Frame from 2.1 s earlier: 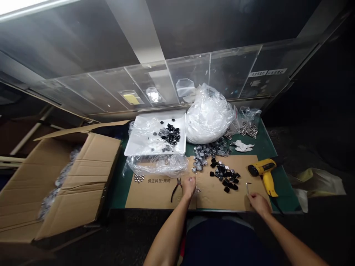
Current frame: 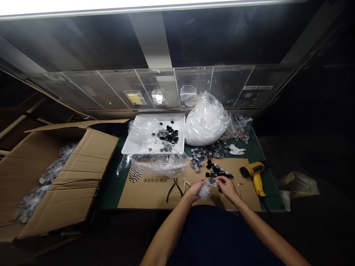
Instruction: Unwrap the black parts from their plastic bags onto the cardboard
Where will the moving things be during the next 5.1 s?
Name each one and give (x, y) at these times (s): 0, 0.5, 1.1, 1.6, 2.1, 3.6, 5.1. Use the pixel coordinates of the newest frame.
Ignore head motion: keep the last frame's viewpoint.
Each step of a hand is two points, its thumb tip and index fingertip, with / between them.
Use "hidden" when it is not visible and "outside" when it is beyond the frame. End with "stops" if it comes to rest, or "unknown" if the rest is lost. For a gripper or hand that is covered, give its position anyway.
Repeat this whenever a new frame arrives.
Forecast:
bunch of empty clear plastic bags: (204, 192) (206, 193) (192, 212) (194, 201) (200, 196) (191, 198) (198, 194)
small bagged black part: hidden hidden (201, 167) (202, 176) (206, 184) hidden hidden
left hand: (208, 183)/(209, 181) (209, 183)/(208, 180) (194, 195)/(194, 202) (195, 184)/(195, 183) (204, 184)/(203, 185) (192, 183)/(193, 186) (200, 186)/(196, 187)
right hand: (217, 180)/(216, 180) (220, 177)/(219, 176) (202, 166)/(203, 163) (205, 177)/(206, 177) (211, 185)/(211, 185) (201, 177)/(201, 178) (203, 166)/(200, 163)

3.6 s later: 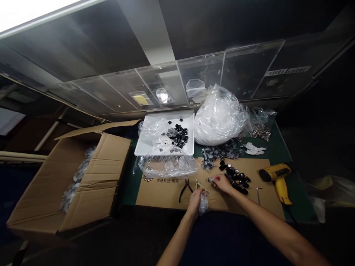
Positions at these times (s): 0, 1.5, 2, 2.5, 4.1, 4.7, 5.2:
bunch of empty clear plastic bags: (203, 204) (210, 200) (208, 198) (211, 200) (211, 195) (213, 197) (212, 195)
small bagged black part: hidden (214, 164) (213, 178) (215, 187) (214, 180) (219, 185) (217, 185)
left hand: (204, 188)/(205, 190) (212, 191)/(208, 193) (208, 180)/(211, 183) (213, 186)/(212, 186) (214, 181)/(212, 177) (215, 184)/(214, 187) (211, 182)/(211, 186)
right hand: (213, 180)/(213, 181) (215, 168)/(212, 164) (216, 179)/(215, 180) (219, 187)/(217, 186) (217, 180)/(218, 181) (229, 184)/(228, 185) (232, 183)/(230, 183)

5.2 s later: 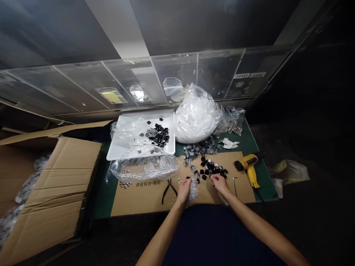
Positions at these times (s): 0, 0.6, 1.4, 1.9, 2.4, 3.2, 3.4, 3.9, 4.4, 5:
bunch of empty clear plastic bags: (193, 191) (186, 205) (191, 198) (191, 197) (194, 193) (182, 209) (182, 202) (191, 195) stops
small bagged black part: hidden (190, 170) (197, 182) (195, 183) (198, 180) hidden hidden hidden hidden hidden
small bagged black part: hidden hidden hidden hidden hidden (186, 165) (186, 172) (195, 179) (197, 180) hidden
left hand: (192, 179)/(192, 183) (186, 191)/(185, 187) (194, 182)/(196, 184) (193, 183)/(192, 183) (195, 179)/(194, 181) (183, 194)/(180, 189) (181, 184)/(183, 183) (193, 181)/(192, 179) unknown
right hand: (212, 178)/(210, 178) (192, 168)/(192, 168) (200, 179)/(198, 176) (200, 184)/(199, 182) (210, 179)/(211, 180) (186, 168)/(184, 165) (187, 174)/(186, 171) (197, 180)/(196, 178) (202, 178)/(202, 180) (206, 174)/(206, 173)

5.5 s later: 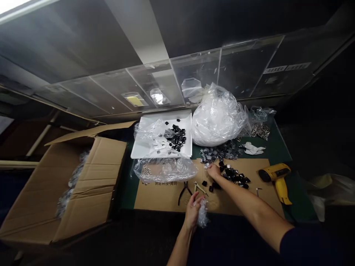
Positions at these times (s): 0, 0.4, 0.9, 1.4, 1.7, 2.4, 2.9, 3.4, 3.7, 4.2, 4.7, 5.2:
bunch of empty clear plastic bags: (202, 214) (205, 206) (211, 206) (215, 202) (211, 199) (218, 197) (214, 203) (211, 206) (210, 207) (217, 199) (210, 200) (209, 209)
small bagged black part: (207, 167) (213, 186) (218, 189) (222, 187) hidden hidden hidden hidden hidden hidden hidden hidden
small bagged black part: hidden hidden hidden hidden (235, 155) (227, 170) (221, 186) (216, 189) (220, 187) (226, 185) hidden hidden
left hand: (203, 203)/(199, 195) (205, 185)/(209, 185) (215, 189)/(214, 190) (219, 187)/(218, 187) (214, 185)/(214, 186) (219, 184)/(217, 179) (219, 190)/(218, 188) (215, 194)/(213, 191) (216, 194)/(213, 192) (222, 190)/(220, 187) (213, 190)/(210, 189) (209, 189)/(211, 197)
right hand: (207, 169)/(208, 170) (221, 185)/(218, 185) (227, 186)/(225, 189) (235, 172)/(234, 170) (234, 160)/(233, 155) (232, 169)/(230, 169) (224, 187)/(222, 185) (222, 190)/(222, 189) (228, 183)/(229, 185) (232, 187)/(231, 187) (238, 161)/(239, 158) (239, 153)/(238, 154)

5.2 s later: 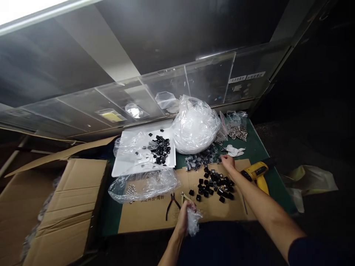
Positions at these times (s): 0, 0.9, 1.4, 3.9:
bunch of empty clear plastic bags: (193, 222) (200, 215) (206, 207) hidden
small bagged black part: (221, 157) (209, 194) (212, 194) hidden
left hand: (192, 200)/(195, 208) (203, 199)/(203, 195) (208, 191)/(209, 191) unknown
right hand: (221, 157)/(221, 159) (214, 192)/(211, 193) (222, 187)/(222, 189) unknown

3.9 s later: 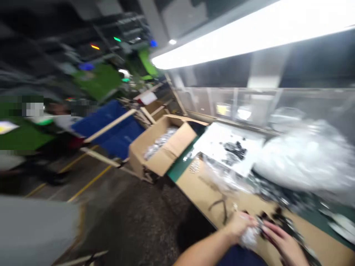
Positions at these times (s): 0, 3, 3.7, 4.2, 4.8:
bunch of empty clear plastic bags: hidden hidden hidden (253, 226) (260, 232)
small bagged black part: hidden hidden hidden (298, 210) (276, 225)

